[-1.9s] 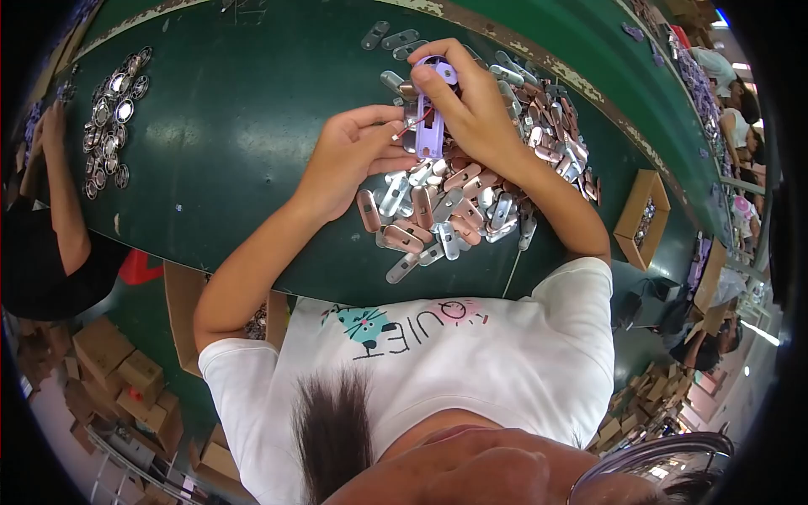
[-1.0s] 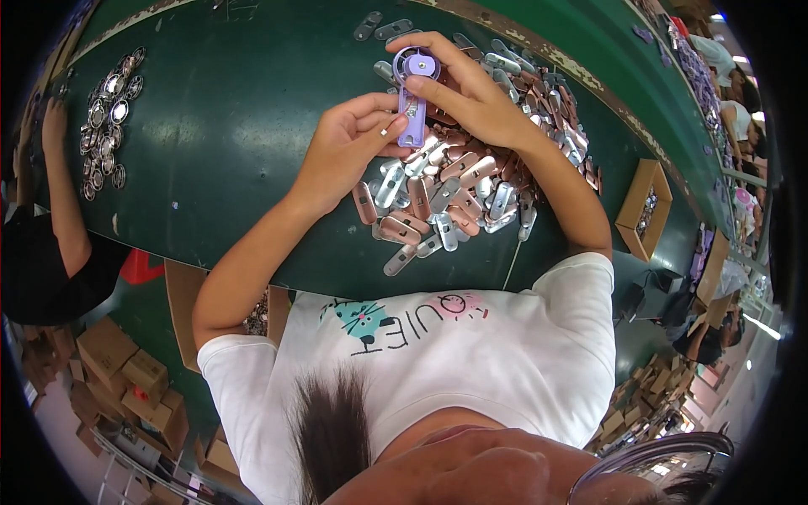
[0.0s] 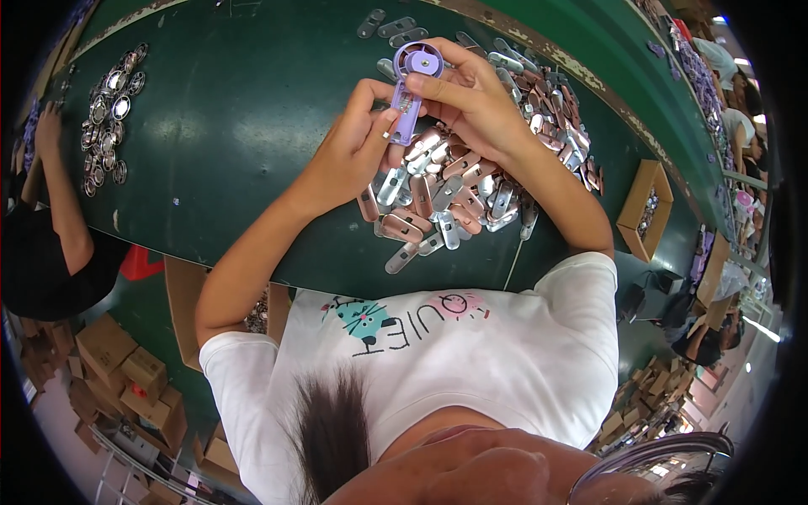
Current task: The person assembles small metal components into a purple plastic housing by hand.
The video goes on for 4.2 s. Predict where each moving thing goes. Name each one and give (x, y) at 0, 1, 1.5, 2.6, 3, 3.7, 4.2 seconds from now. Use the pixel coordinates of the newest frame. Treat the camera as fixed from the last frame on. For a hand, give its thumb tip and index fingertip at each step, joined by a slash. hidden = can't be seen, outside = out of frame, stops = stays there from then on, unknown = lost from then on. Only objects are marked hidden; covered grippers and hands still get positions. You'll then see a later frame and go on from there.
purple plastic fan housing: (410, 93) (425, 76) outside hidden hidden hidden hidden
oval metal cover plate: hidden hidden hidden (377, 125) (389, 113) (394, 81) (398, 81)
left hand: (394, 115)/(397, 109) (419, 132)/(412, 124) (413, 128)/(397, 89) (374, 121)/(372, 100) (376, 120)/(375, 103) (385, 93)/(386, 78) (394, 99)/(397, 88)
right hand: (413, 80)/(403, 58) (428, 67)/(428, 43) outside (432, 82)/(428, 71) (424, 78)/(425, 83) (414, 93)/(418, 92) (405, 98)/(417, 94)

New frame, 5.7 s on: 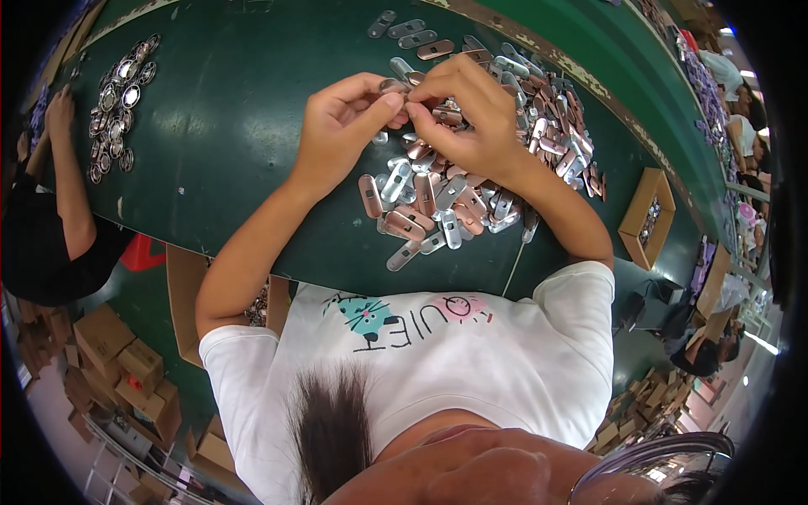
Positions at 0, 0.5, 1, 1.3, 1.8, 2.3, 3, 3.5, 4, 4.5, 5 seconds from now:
purple plastic fan housing: hidden hidden hidden hidden hidden outside (482, 79) (441, 113) (438, 116) (435, 111) (445, 93)
oval metal cover plate: (395, 90) (401, 91) (402, 89) (400, 95) (417, 109) (397, 105) (416, 126) hidden hidden hidden hidden
left hand: (395, 101)/(403, 91) (400, 108)/(405, 96) (398, 106)/(409, 91) (397, 103)/(403, 97) (411, 116)/(411, 117) (396, 108)/(396, 108) (406, 116)/(421, 124) (412, 127)/(432, 137) (423, 138)/(431, 142) (415, 134)/(420, 133) (426, 146)/(427, 132)
right hand: (415, 106)/(418, 95) (414, 108)/(424, 97) (415, 107)/(426, 98) (412, 111)/(416, 101) outside outside (478, 43)/(453, 42) (420, 105)/(430, 69) (424, 109)/(422, 64) (440, 113)/(426, 86) (459, 86)/(449, 60)

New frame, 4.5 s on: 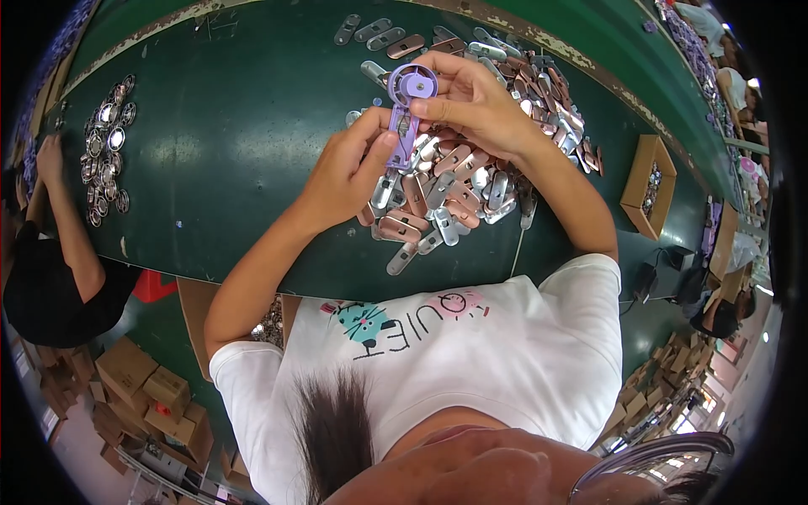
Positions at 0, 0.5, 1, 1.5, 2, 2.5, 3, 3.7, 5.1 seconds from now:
purple plastic fan housing: (407, 115) (414, 93) (419, 84) outside outside stops
oval metal cover plate: hidden hidden hidden hidden hidden hidden hidden (326, 71) (367, 96)
left hand: (394, 138)/(401, 135) (406, 149)/(407, 134) (409, 147)/(404, 135) (403, 114)/(399, 89) (400, 116)/(395, 111) (389, 136)/(389, 113) (376, 134)/(371, 121) (326, 77)/(330, 67) (354, 95)/(363, 89)
right hand: (415, 113)/(398, 87) (429, 83)/(417, 58) (433, 69)/(418, 55) outside (409, 68)/(404, 62) (391, 80)/(380, 53) (389, 78)/(383, 66) (374, 105)/(368, 95) (381, 98)/(377, 87)

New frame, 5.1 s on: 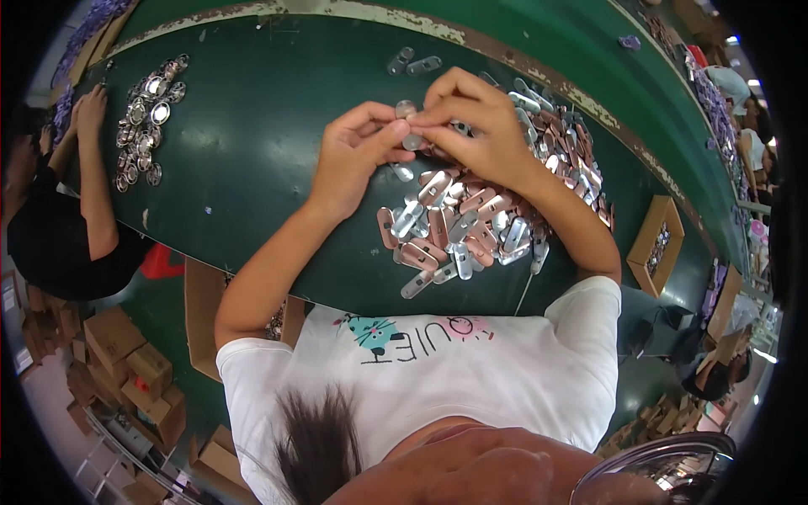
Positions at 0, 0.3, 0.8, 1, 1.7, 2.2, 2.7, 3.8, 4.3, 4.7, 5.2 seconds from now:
purple plastic fan housing: hidden hidden hidden outside outside (465, 32) (449, 135) (438, 145) (443, 145) hidden hidden
oval metal cover plate: (409, 125) (410, 126) (376, 117) (386, 120) (423, 148) (413, 140) (430, 160) hidden hidden hidden hidden
oval metal cover plate: hidden hidden hidden hidden hidden hidden hidden hidden hidden (454, 152) (433, 151)
left hand: (398, 122)/(406, 117) (407, 130)/(409, 126) (371, 112)/(378, 112) (385, 116)/(393, 118) (418, 141)/(421, 144) (407, 133)/(419, 127) (416, 148)/(435, 149) (427, 166)/(430, 152) (429, 166)/(412, 123) (416, 137)/(414, 128) (419, 166)/(422, 151)
right hand: (422, 129)/(420, 118) outside outside outside outside outside (446, 126)/(454, 80) (440, 146)/(434, 113) (448, 143)/(436, 112) outside (466, 144)/(464, 137)

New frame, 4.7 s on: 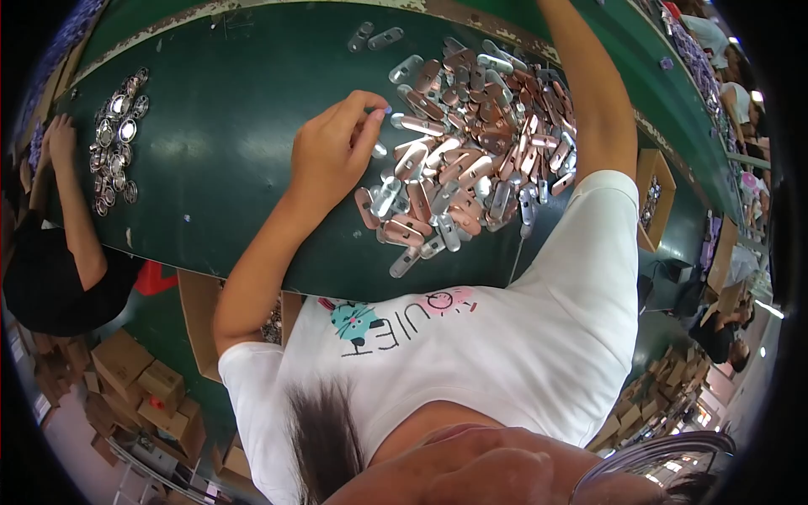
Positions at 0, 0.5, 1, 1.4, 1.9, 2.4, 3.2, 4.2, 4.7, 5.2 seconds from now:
purple plastic fan housing: hidden hidden hidden hidden hidden hidden hidden outside outside (456, 95)
oval metal cover plate: (418, 125) (397, 128) (372, 113) (361, 98) (379, 115) (392, 119) (384, 128) (271, 117) (332, 99) (387, 140)
left hand: (376, 117)/(373, 108) (385, 145)/(386, 130) (360, 126)/(361, 112) (357, 109)/(356, 98) (377, 124)/(380, 112) (387, 130)/(391, 117) (385, 130)/(388, 116) (287, 117)/(287, 106) (335, 102)/(341, 99) (382, 143)/(392, 133)
right hand: outside (430, 115)/(427, 108) (419, 114)/(415, 106) (417, 121)/(411, 115) (406, 124)/(395, 109) (408, 125)/(397, 113) (403, 121)/(391, 103) outside outside (454, 75)/(448, 32)

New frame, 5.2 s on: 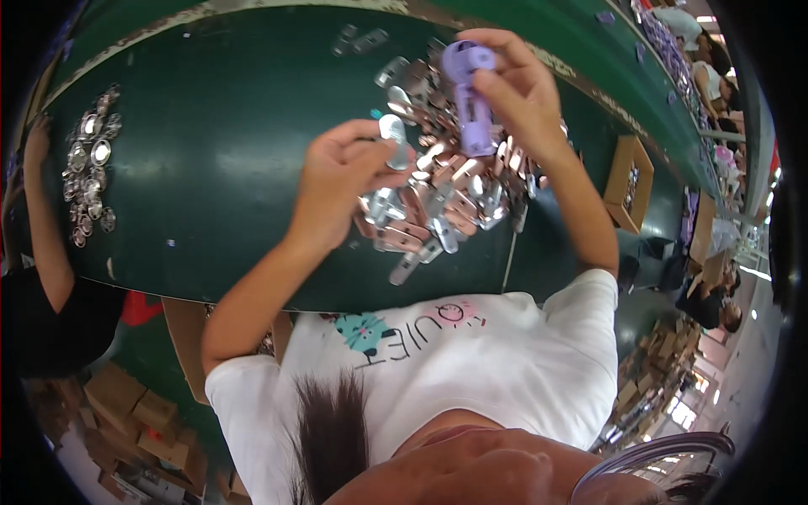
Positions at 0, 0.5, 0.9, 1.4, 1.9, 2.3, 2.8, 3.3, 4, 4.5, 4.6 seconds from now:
purple plastic fan housing: (471, 97) (435, 130) (431, 135) (435, 138) (457, 131) (531, 146) outside (682, 50) stops
oval metal cover plate: hidden hidden hidden hidden hidden hidden hidden hidden (373, 130) (346, 109) (344, 107)
left hand: (388, 144)/(397, 134) (395, 144)/(413, 146) (400, 147)/(414, 149) (406, 161)/(403, 153) (396, 157)/(397, 149) (395, 149)/(396, 144) (382, 138)/(381, 108) (383, 154)/(389, 126) (369, 142)/(375, 118) (346, 114)/(341, 93) (336, 106)/(337, 91)
right hand: (468, 77)/(461, 33) (428, 124)/(435, 79) (421, 130)/(420, 85) (428, 136)/(413, 92) (422, 142)/(408, 106) (423, 137)/(411, 110) outside (419, 133)/(421, 115) (399, 120)/(411, 107) (381, 134)/(385, 122) (383, 134)/(384, 123)

